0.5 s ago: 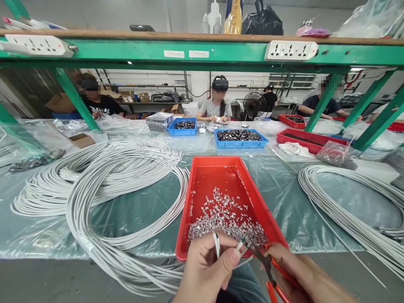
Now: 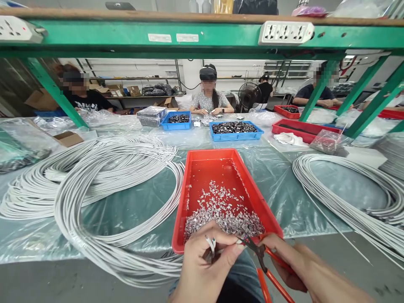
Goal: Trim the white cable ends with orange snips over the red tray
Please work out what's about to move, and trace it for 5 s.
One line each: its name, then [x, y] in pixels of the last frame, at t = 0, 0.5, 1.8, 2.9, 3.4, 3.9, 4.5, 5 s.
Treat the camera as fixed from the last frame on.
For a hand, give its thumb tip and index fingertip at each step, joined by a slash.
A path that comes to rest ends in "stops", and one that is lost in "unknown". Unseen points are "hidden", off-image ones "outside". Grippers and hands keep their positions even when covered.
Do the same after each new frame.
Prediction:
orange-handled snips: [260, 253] [257, 251] [279, 240] [288, 245] [276, 255] [293, 260] [282, 251] [293, 244]
bunch of white cables: [224, 245] [224, 240] [228, 232] [235, 234] [231, 229] [237, 235] [238, 240] [234, 236]
left hand: [239, 243]/[239, 252] [234, 239]/[234, 245] [232, 227]/[235, 240] [231, 230]/[237, 243] [232, 227]/[237, 236] [236, 231]/[242, 241] [233, 233]/[243, 233] [247, 235]/[243, 244]

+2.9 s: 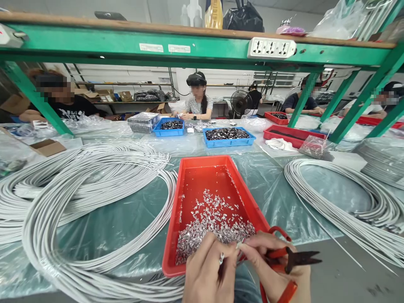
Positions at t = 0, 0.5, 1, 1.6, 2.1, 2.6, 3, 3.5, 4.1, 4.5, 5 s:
orange-handled snips: [284, 261] [273, 274] [290, 278] [279, 268] [289, 261] [292, 271] [302, 278] [287, 285] [269, 260] [257, 228] [251, 243]
bunch of white cables: [230, 251] [226, 246] [232, 252] [233, 258] [229, 255] [226, 263] [229, 266] [225, 252] [222, 247] [217, 251] [211, 249]
left hand: [226, 246]/[232, 261] [227, 243]/[233, 253] [231, 247]/[237, 259] [228, 249]/[239, 250] [243, 253]/[239, 262] [232, 252]/[241, 272] [242, 262]/[242, 285] [239, 247]/[232, 257] [232, 241]/[232, 266] [225, 239]/[229, 257] [219, 233]/[225, 247]
right hand: [242, 245]/[244, 251] [247, 247]/[245, 247] [247, 245]/[249, 251] [244, 248]/[247, 261] [246, 252]/[240, 248] [241, 256]/[244, 260] [244, 261]/[252, 274] [244, 257]/[252, 274] [239, 246]/[234, 249] [246, 231]/[253, 240] unknown

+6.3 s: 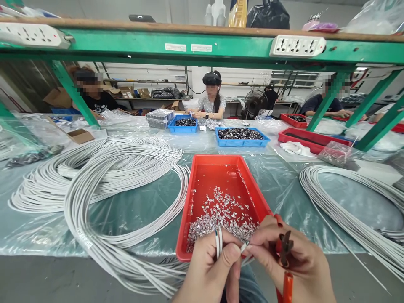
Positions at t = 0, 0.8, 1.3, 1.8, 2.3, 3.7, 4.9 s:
orange-handled snips: [285, 257] [267, 256] [258, 248] [259, 229] [254, 244] [266, 241] [274, 248]
bunch of white cables: [230, 247] [235, 244] [230, 248] [217, 234] [220, 232] [226, 234] [237, 244]
left hand: [240, 242]/[239, 263] [247, 240]/[244, 253] [231, 244]/[239, 254] [233, 226]/[226, 241] [236, 227]/[230, 235] [239, 232]/[233, 240] [249, 244]/[245, 252]
right hand: [249, 244]/[251, 252] [255, 246]/[256, 254] [252, 236]/[259, 255] [252, 226]/[261, 237] [268, 300]/[253, 228] [238, 242]/[251, 251] [245, 249]/[259, 250]

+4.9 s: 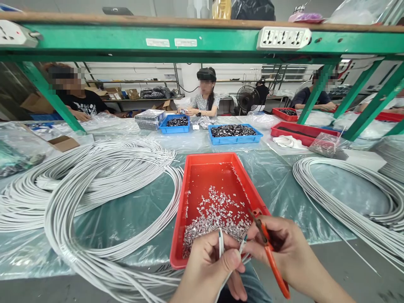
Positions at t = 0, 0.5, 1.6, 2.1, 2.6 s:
orange-handled snips: [268, 248] [269, 247] [257, 224] [255, 231] [247, 214]
bunch of white cables: [230, 247] [231, 243] [226, 252] [229, 236] [221, 222]
left hand: [242, 248]/[239, 255] [240, 241]/[240, 248] [231, 245]/[238, 253] [242, 237]/[238, 244] [224, 221]/[230, 228]
right hand: [239, 253]/[254, 252] [241, 248]/[250, 248] [233, 233]/[241, 235] [236, 244]/[250, 241] [226, 214]/[240, 219]

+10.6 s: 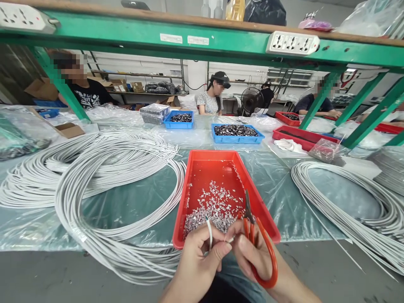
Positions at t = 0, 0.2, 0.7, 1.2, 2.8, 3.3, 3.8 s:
orange-handled snips: [254, 233] [249, 225] [261, 236] [264, 242] hidden hidden [242, 219]
bunch of white cables: [219, 237] [221, 239] [217, 234] [220, 235] [210, 239] [214, 239] [221, 242]
left hand: [229, 242]/[227, 252] [230, 242]/[224, 253] [225, 235]/[224, 245] [226, 235]/[226, 246] [227, 235]/[223, 248] [221, 234]/[221, 262] unknown
right hand: [234, 233]/[230, 247] [234, 226]/[247, 259] [229, 235]/[224, 241] [232, 237]/[227, 243] unknown

